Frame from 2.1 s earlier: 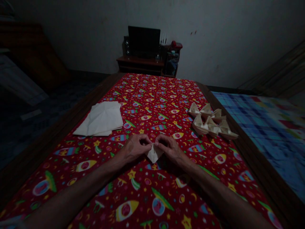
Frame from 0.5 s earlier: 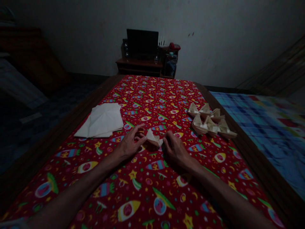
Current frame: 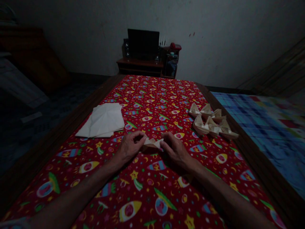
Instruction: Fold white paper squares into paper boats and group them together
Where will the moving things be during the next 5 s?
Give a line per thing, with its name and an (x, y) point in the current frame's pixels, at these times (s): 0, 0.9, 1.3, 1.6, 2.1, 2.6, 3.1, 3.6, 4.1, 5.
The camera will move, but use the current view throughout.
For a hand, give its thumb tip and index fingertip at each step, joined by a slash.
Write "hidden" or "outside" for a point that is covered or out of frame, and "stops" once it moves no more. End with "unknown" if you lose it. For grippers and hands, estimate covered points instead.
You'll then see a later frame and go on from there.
left hand: (146, 137)/(146, 140) (147, 139)/(149, 137) (150, 141)/(148, 144) (154, 144)/(152, 146) (154, 146)/(152, 148) (151, 146)/(147, 147) (146, 144)/(145, 141) (144, 156)/(157, 148) (139, 158)/(147, 149) (149, 145)/(153, 144)
right hand: (162, 143)/(162, 141) (162, 143)/(163, 147) (163, 142)/(163, 145) (162, 142)/(163, 145) (158, 149)/(157, 145) (160, 146)/(161, 148) (160, 144)/(162, 140) (159, 147)/(154, 144) (170, 156)/(159, 148) (168, 147)/(165, 149)

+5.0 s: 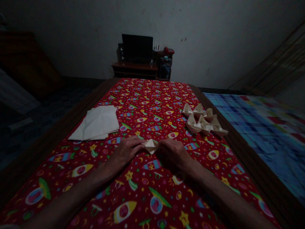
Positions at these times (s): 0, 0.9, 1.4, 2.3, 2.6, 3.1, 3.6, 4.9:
folded paper boat: (151, 146) (167, 145) (175, 151) (173, 155) (173, 155) (213, 146) (231, 148) (229, 144)
left hand: (144, 145)/(147, 144) (151, 147)/(153, 141) (167, 145)/(167, 134) (166, 151)/(169, 153) (166, 151)/(170, 154) (163, 148)/(169, 146) (163, 148)/(169, 149) (163, 149)/(169, 149)
right hand: (162, 146)/(160, 149) (177, 148)/(174, 151) (186, 156)/(183, 158) (181, 161)/(179, 161) (181, 160)/(181, 164) (224, 153)/(223, 154) (235, 156)/(236, 159) (234, 155)/(237, 158)

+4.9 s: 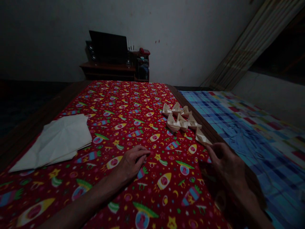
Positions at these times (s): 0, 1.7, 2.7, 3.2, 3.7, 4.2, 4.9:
left hand: (145, 155)/(152, 153) (92, 141)/(87, 139) unknown
right hand: (207, 147)/(210, 149) (128, 168)/(131, 167) stops

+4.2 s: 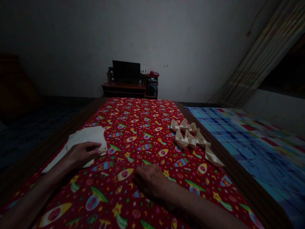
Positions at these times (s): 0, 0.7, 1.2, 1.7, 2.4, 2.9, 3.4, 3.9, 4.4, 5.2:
white paper sheet: (86, 140) (86, 140) (86, 140) (86, 143) (106, 147) (137, 158) (145, 165) (145, 162) (144, 160) (144, 164)
left hand: (100, 150)/(99, 146) (106, 149)/(103, 145) (105, 148)/(102, 146) (105, 146)/(103, 148) (121, 157)/(119, 161) (132, 186)/(139, 161) (126, 181)/(135, 181) (133, 176)/(134, 178) (134, 164)/(128, 169) (132, 170)/(140, 162)
right hand: (137, 180)/(139, 181) (138, 181)/(139, 181) (138, 179)/(140, 181) (138, 179)/(140, 181) (137, 174)/(136, 162) (151, 170)/(143, 170) (164, 177)/(160, 182) (159, 170)/(157, 174) (157, 161)/(159, 165) (158, 165)/(159, 169)

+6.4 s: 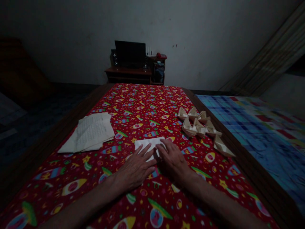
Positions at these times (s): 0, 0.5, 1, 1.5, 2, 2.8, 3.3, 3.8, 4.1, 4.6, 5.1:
left hand: (154, 169)/(161, 160) (140, 174)/(151, 165) (147, 174)/(153, 160) (141, 166)/(146, 158) (140, 165)/(144, 146) (140, 166)/(145, 162) (138, 153)/(135, 157) (143, 156)/(148, 147) (147, 161)/(152, 152) (148, 165)/(154, 152) (148, 165)/(153, 154)
right hand: (164, 154)/(157, 147) (174, 172)/(162, 160) (158, 176)/(152, 161) (154, 169)/(149, 163) (151, 166)/(146, 162) (162, 162)/(157, 162) (156, 151)/(159, 157) (156, 149)/(159, 153) (156, 148)/(159, 154) (156, 148)/(160, 154) (156, 154)/(155, 150)

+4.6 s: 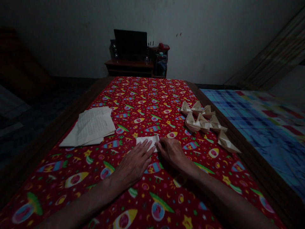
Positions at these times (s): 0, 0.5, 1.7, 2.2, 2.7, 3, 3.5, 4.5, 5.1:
white paper sheet: (148, 144) (148, 144) (149, 145) (160, 140) (155, 146) stops
left hand: (149, 160)/(156, 147) (150, 160)/(155, 149) (138, 160)/(144, 156) (143, 154)/(151, 141) (148, 161)/(148, 164) (148, 154)/(145, 157) (148, 153)/(146, 151) (142, 170)/(151, 160) (143, 157)/(150, 154)
right hand: (158, 143)/(162, 149) (158, 149)/(157, 145) (158, 147)/(161, 146) (164, 152)/(163, 154) (160, 162)/(161, 164) (160, 158)/(162, 161) (160, 156)/(163, 158) (169, 165)/(164, 163) (167, 152)/(165, 144)

